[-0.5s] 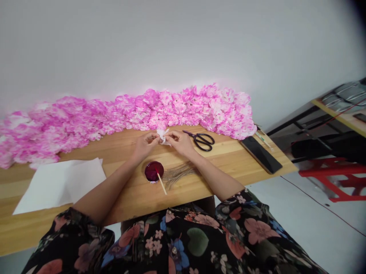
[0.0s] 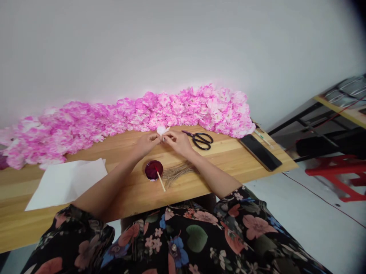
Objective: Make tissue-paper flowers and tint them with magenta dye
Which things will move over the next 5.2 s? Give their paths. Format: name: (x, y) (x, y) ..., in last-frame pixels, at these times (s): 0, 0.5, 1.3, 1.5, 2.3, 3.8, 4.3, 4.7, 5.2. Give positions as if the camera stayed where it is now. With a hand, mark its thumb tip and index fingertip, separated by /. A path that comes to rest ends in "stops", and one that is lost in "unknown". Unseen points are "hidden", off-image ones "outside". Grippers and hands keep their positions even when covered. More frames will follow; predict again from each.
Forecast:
left hand: (164, 137)/(161, 143) (166, 137)/(163, 142) (163, 136)/(160, 142) (165, 137)/(161, 143) (164, 137)/(159, 137) (163, 133)/(160, 138) (165, 134)/(160, 138) (162, 133)/(158, 136) (165, 136)/(161, 137)
right hand: (165, 138)/(161, 139) (163, 136)/(162, 138) (166, 136)/(166, 133) (166, 137)/(164, 135) (168, 137)/(166, 138) (166, 134)/(166, 132) (167, 132)/(167, 134) stops

